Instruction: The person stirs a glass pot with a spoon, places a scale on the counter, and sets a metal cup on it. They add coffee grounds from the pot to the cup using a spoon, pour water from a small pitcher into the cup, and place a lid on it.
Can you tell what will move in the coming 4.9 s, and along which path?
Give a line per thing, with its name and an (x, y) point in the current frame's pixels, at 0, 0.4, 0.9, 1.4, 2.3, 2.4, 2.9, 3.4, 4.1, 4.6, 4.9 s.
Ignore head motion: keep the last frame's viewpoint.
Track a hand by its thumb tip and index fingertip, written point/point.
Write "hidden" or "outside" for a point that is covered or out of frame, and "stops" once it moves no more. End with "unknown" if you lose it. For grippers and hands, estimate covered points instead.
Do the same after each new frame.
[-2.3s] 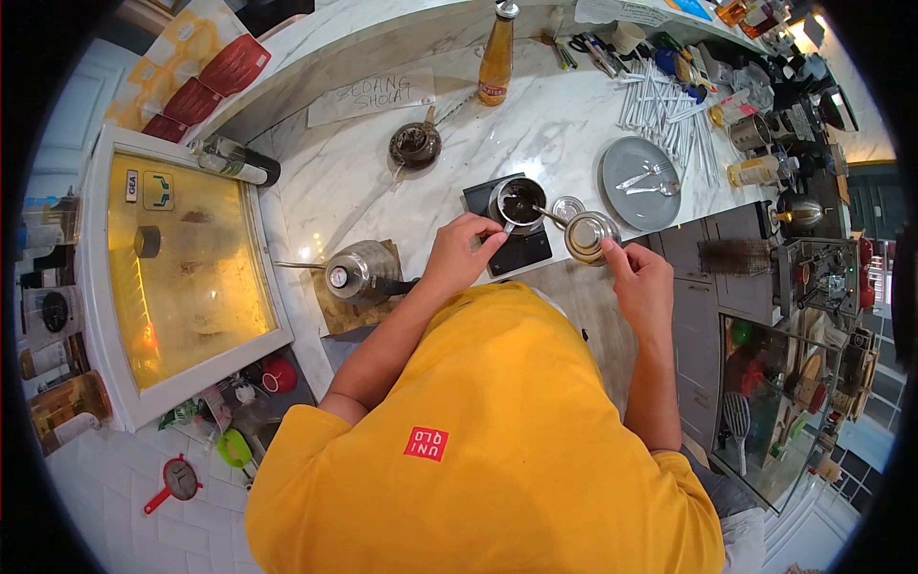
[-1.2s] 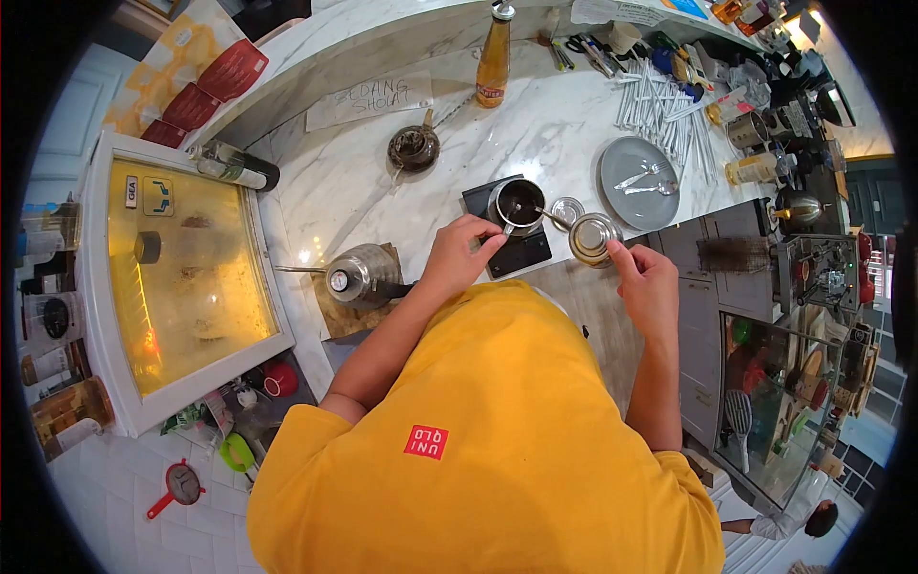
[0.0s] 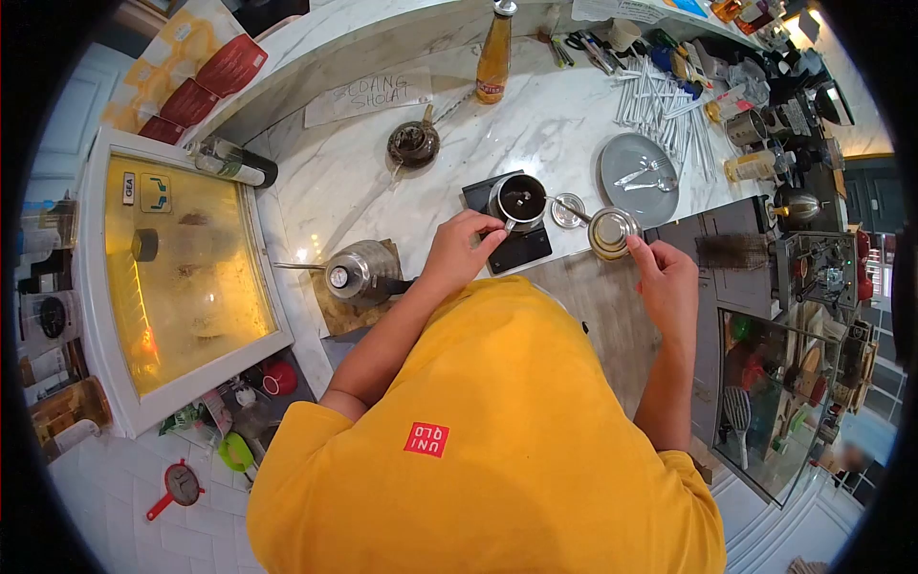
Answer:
right hand: (633, 238)/(643, 272) (618, 238)/(629, 270) (622, 246)/(635, 278) (631, 240)/(643, 274) (616, 234)/(628, 269) (622, 233)/(634, 266) (620, 234)/(633, 272) (614, 240)/(628, 276) (617, 237)/(632, 274) (617, 233)/(633, 269) (617, 228)/(634, 261)

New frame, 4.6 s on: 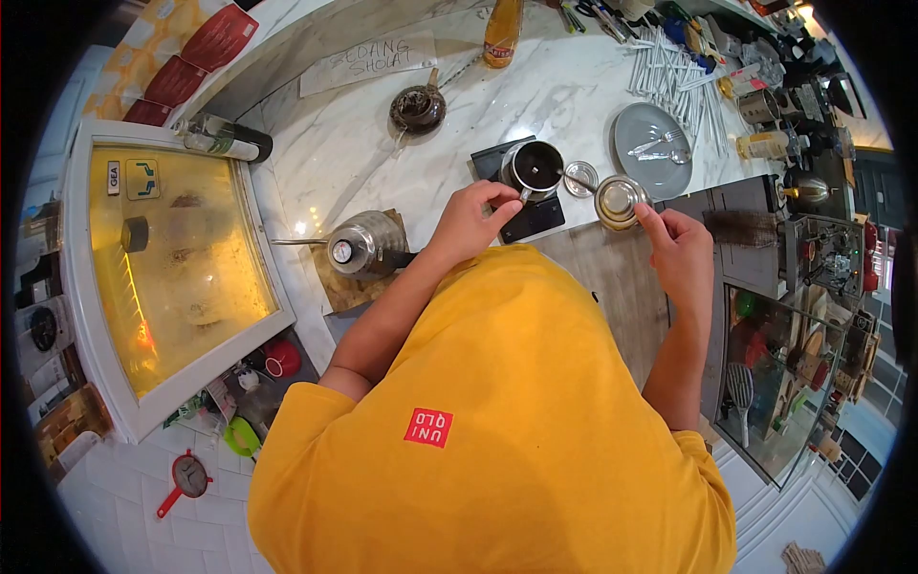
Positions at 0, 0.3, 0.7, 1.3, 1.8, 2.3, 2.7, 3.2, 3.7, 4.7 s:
small steel gooseneck pitcher: (620, 202) (622, 198) (620, 203) (614, 198) (616, 191) (624, 180) (621, 156) (575, 122) (568, 126) (579, 130)
left hand: (516, 207)/(515, 199) (515, 207)/(514, 199) (518, 208)/(514, 200) (515, 206)/(513, 200) (513, 209)/(509, 193) (510, 213)/(499, 196) (499, 213)/(486, 201) (497, 211)/(486, 203) (495, 203)/(484, 197) (510, 217)/(498, 212)
right hand: (641, 206)/(656, 244) (642, 201)/(657, 236) (641, 206)/(656, 239) (633, 198)/(647, 231) (638, 192)/(648, 222) (652, 172)/(656, 203) (653, 151)/(663, 177) (598, 125)/(603, 140) (591, 131)/(590, 146) (604, 139)/(595, 156)

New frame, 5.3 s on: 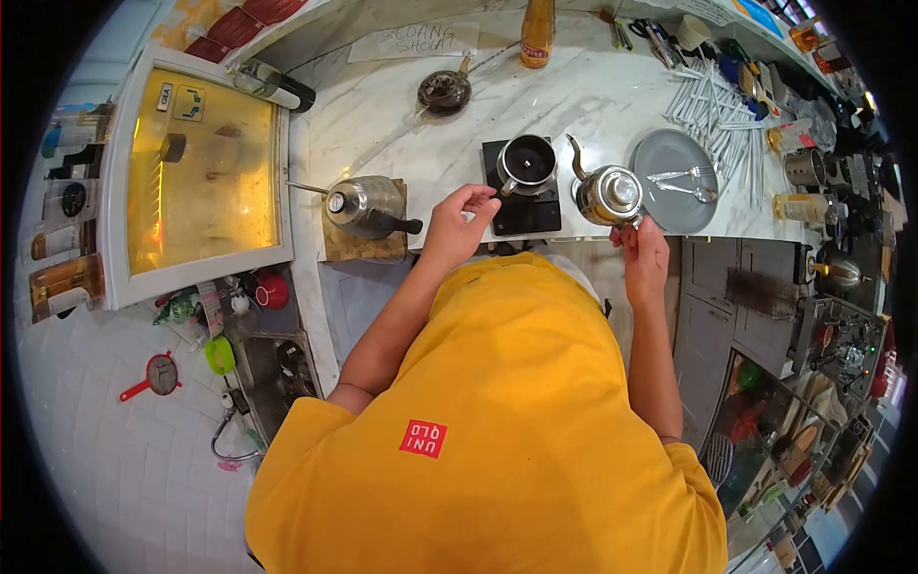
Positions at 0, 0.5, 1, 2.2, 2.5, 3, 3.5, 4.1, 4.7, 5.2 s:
small steel gooseneck pitcher: (610, 195) (596, 215) (583, 225) (587, 213) (591, 210) (595, 212) (601, 205) (612, 216) (610, 221) (618, 212)
right hand: (650, 219)/(630, 242) (630, 241)/(616, 266) (613, 247)/(600, 269) (622, 238)/(608, 262) (631, 234)/(620, 263) (636, 235)/(623, 264) (643, 228)/(631, 259) (650, 241)/(637, 270) (651, 249)/(637, 278) (657, 238)/(642, 266)

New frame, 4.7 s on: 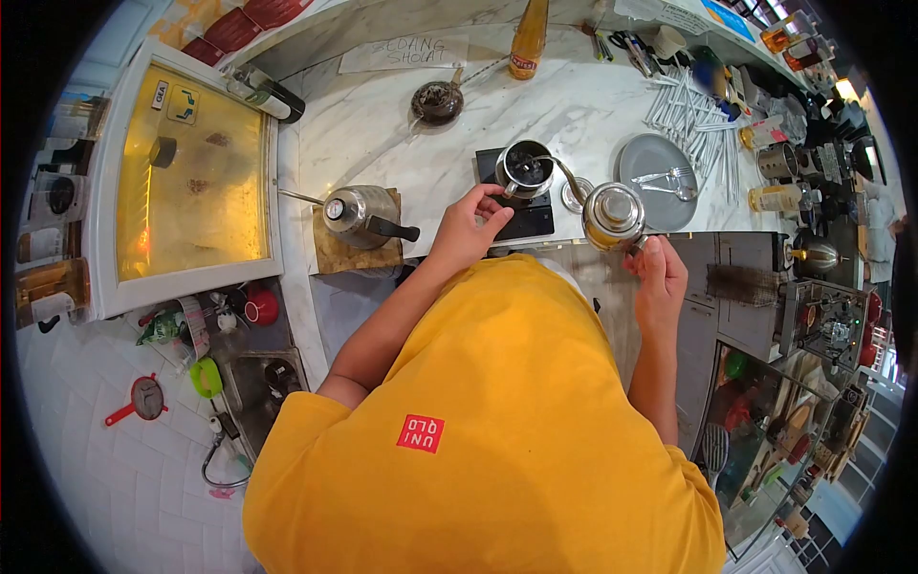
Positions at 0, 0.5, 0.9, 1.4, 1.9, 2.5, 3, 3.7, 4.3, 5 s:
small steel gooseneck pitcher: (612, 215) (619, 207) (614, 225) (611, 215) (609, 212) (611, 213) (607, 218) (598, 201) (604, 191) (613, 187)
left hand: (509, 213)/(502, 194) (511, 217)/(504, 192) (510, 222)/(503, 193) (509, 224)/(502, 193) (508, 200)/(505, 192) stops
right hand: (652, 237)/(640, 266) (656, 228)/(643, 255) (652, 243)/(641, 271) (649, 234)/(638, 261) (646, 230)/(635, 256) (644, 233)/(635, 258) (644, 232)/(639, 258) (632, 207)/(634, 233) (639, 196)/(638, 223) (647, 189)/(649, 217)

